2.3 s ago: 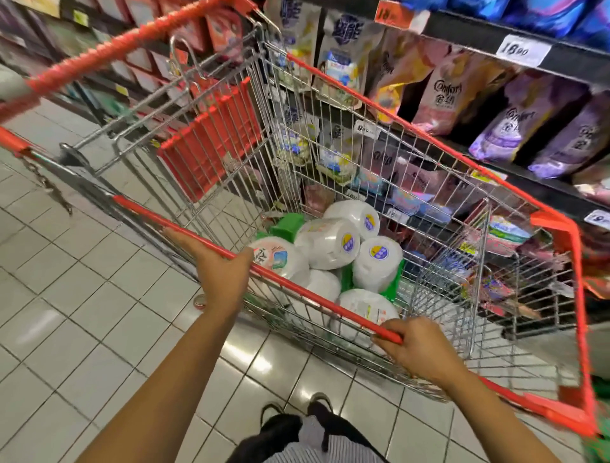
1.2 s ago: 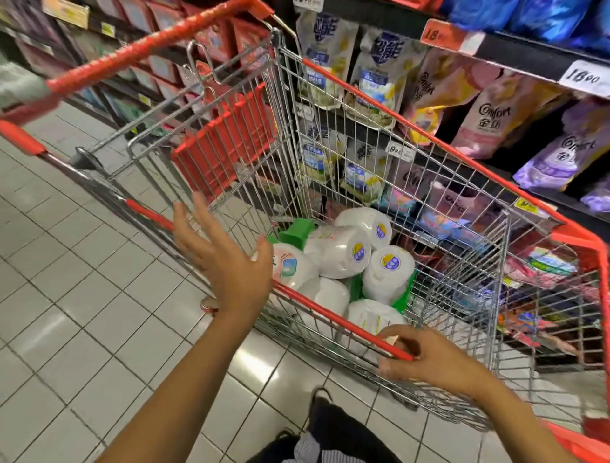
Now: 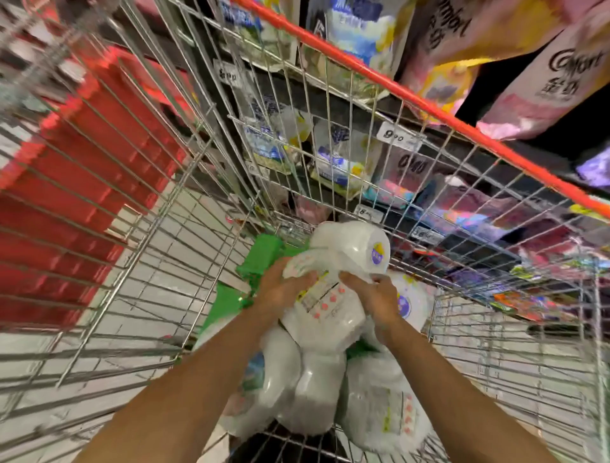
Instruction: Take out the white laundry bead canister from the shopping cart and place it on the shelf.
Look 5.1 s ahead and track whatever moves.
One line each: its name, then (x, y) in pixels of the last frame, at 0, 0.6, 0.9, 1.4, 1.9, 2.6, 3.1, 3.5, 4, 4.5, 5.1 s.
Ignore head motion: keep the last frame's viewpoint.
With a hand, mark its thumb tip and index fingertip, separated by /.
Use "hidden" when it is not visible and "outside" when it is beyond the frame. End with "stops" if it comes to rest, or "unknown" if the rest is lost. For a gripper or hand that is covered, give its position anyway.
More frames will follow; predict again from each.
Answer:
white Fresh HY laundry bead canister: (322, 301) (323, 312) (316, 304) (253, 315) outside hidden hidden hidden hidden hidden hidden
left hand: (320, 273)/(303, 265) (297, 266)/(290, 229) (324, 282)/(259, 192) (158, 279)/(236, 257) unknown
right hand: (337, 273)/(354, 276) (388, 270)/(344, 266) (381, 297)/(346, 257) (370, 310)/(355, 219) unknown

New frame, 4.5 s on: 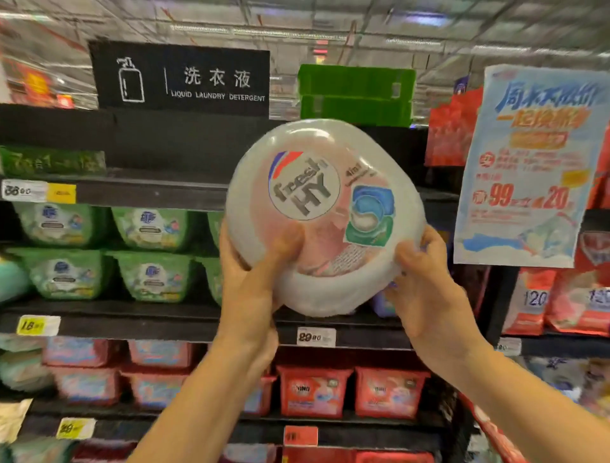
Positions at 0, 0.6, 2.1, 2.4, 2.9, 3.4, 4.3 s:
white Fresh HY laundry bead canister: (325, 217) (354, 133) (355, 153) (364, 152) stops
left hand: (295, 239)/(259, 203) (341, 132)/(324, 113) (337, 150)/(336, 149) (358, 129)/(361, 124) (482, 273)/(494, 263) unknown
right hand: (389, 253)/(393, 216) (371, 141)/(369, 138) (373, 152)/(376, 150) (381, 129)/(376, 125) (609, 274)/(594, 273) unknown

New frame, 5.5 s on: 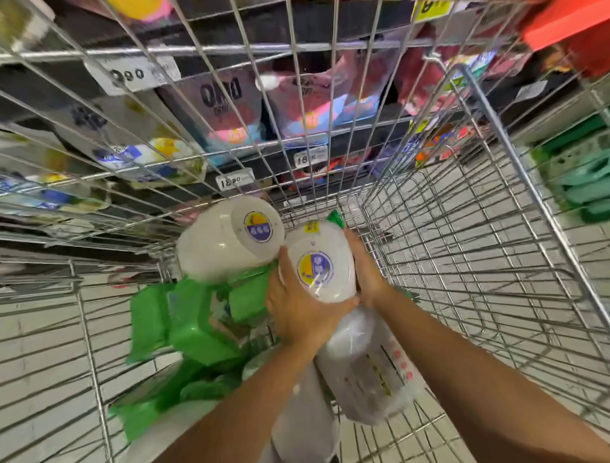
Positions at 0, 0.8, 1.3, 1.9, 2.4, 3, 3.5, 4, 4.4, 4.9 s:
white Fresh HY laundry bead canister: (319, 264) (236, 334) hidden hidden hidden hidden hidden hidden hidden hidden
left hand: (361, 300)/(283, 247) (122, 342)/(136, 261) unknown
right hand: (348, 232)/(325, 239) (288, 283)/(274, 269) unknown

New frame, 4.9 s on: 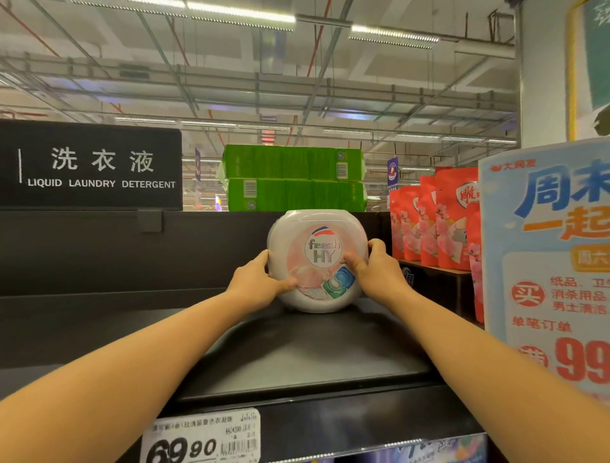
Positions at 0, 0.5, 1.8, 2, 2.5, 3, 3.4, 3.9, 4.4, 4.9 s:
white Fresh HY laundry bead canister: (317, 261) (329, 250) stops
left hand: (296, 280)/(281, 261) (361, 384)/(388, 374) unknown
right hand: (345, 252)/(361, 250) (465, 362)/(446, 362) unknown

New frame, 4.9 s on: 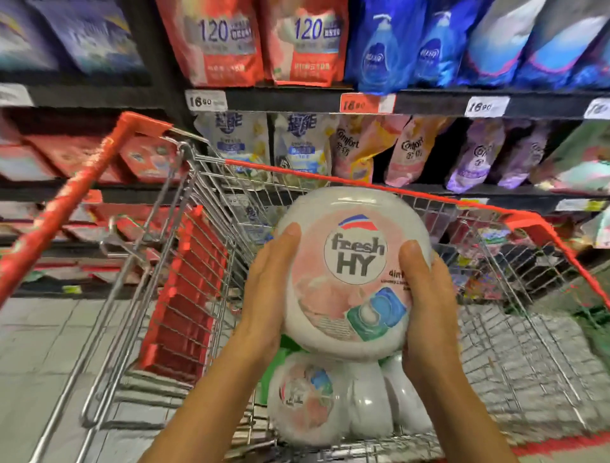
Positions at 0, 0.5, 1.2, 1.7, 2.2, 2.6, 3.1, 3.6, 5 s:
white Fresh HY laundry bead canister: (351, 272) (124, 409) hidden hidden outside outside outside outside outside
left hand: (297, 238)/(306, 236) outside/(32, 356) unknown
right hand: (405, 250)/(395, 240) (174, 349)/(187, 302) unknown

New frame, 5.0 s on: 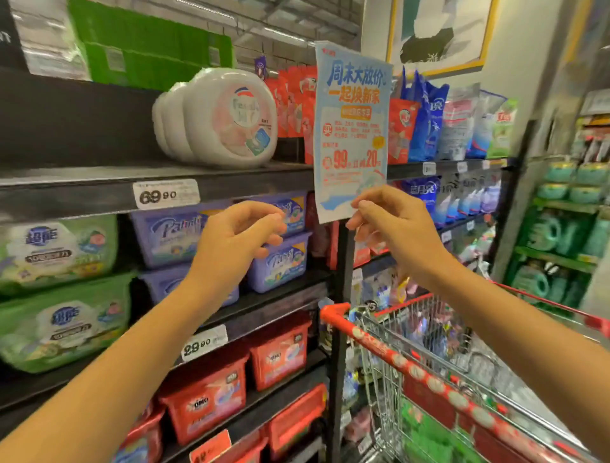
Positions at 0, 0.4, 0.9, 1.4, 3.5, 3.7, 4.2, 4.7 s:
white Fresh HY laundry bead canister: hidden hidden hidden hidden (524, 451) (507, 430) (501, 428) (491, 368)
left hand: (281, 226)/(290, 225) outside outside outside outside/(522, 461) (496, 433)/(496, 440) (490, 428)/(486, 437) (485, 358)/(468, 373)
right hand: (367, 212)/(361, 218) outside unknown

